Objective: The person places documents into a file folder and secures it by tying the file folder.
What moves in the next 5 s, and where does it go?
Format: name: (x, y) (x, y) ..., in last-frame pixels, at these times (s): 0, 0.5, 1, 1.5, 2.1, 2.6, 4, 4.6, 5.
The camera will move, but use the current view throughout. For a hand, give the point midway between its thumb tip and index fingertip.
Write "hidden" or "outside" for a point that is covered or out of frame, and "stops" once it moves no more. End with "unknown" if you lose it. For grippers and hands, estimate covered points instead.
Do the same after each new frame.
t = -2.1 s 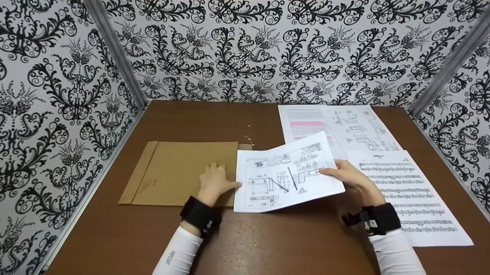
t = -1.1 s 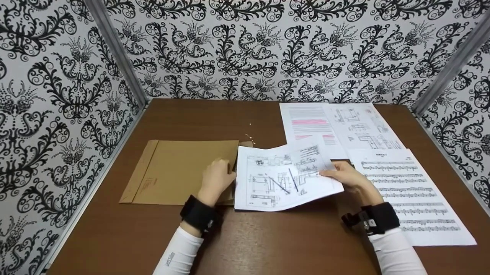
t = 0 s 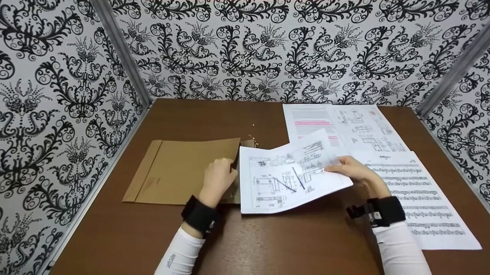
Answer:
technical drawing sheet with blue lines: (292, 175) (292, 173) (291, 173) (290, 174) (288, 161) (286, 161) (269, 165) (264, 165) (260, 164)
right hand: (325, 171) (325, 166) (323, 164) (323, 163) (320, 160) (317, 162) (293, 166) (282, 166) (276, 165)

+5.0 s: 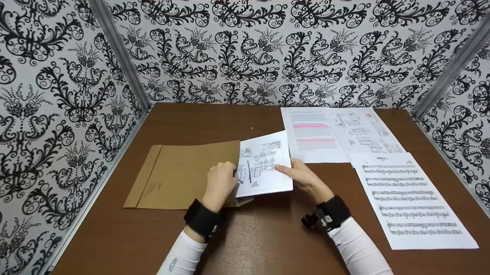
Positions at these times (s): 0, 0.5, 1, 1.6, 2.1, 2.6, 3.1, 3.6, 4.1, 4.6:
right hand: (275, 167) (269, 166) (263, 166) (265, 166) (272, 169) (268, 167) (266, 166) (265, 168) (262, 166) (262, 164)

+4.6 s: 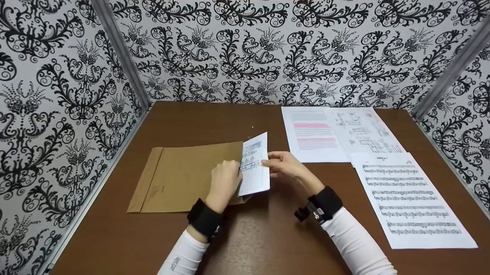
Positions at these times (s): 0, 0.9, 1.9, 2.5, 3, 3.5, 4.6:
right hand: (263, 163) (262, 166) (259, 173) (252, 172) (246, 175) (244, 173) (239, 174)

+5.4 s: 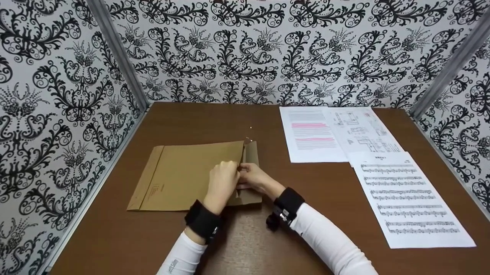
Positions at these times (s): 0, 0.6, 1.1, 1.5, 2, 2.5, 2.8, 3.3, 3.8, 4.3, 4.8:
text sheet with pink highlights: (311, 133) (311, 133) (311, 133) (311, 133) (311, 133) (311, 133) (311, 133) (311, 133) (309, 135) (306, 141) (303, 149)
left hand: (235, 174) (234, 176) (236, 182) (239, 184) (252, 178) (270, 183) (274, 187) (276, 185) (278, 181) stops
right hand: (234, 174) (246, 174) (260, 171) (276, 169) (297, 164) (318, 159) (323, 159) (320, 164) (318, 169) (314, 178) (311, 188)

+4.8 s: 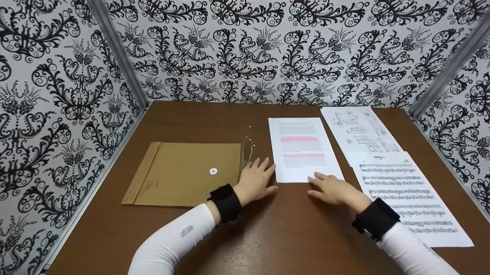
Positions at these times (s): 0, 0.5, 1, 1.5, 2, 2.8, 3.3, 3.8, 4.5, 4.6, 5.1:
text sheet with pink highlights: (302, 148) (301, 156) (298, 163) (298, 163) (298, 165) (299, 170) (300, 171) (300, 171) (300, 170) stops
left hand: (278, 179) (280, 183) (279, 188) unknown
right hand: (310, 188) (308, 200) (307, 209) (309, 205) (320, 184) (332, 170) (335, 170) (328, 171) stops

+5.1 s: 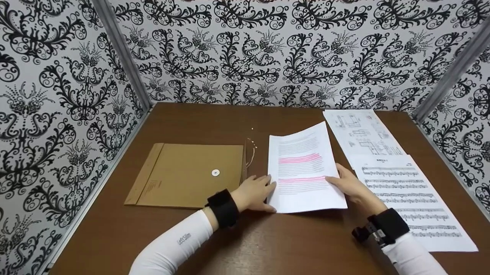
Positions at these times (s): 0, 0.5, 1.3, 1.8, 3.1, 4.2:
text sheet with pink highlights: (303, 170) (308, 162) (311, 160) (303, 157) (290, 159) (287, 171)
left hand: (277, 198) (278, 196) (280, 186) (271, 173) (252, 170) (241, 175)
right hand: (327, 172) (333, 167) (335, 166) (327, 162) (320, 160) (326, 159)

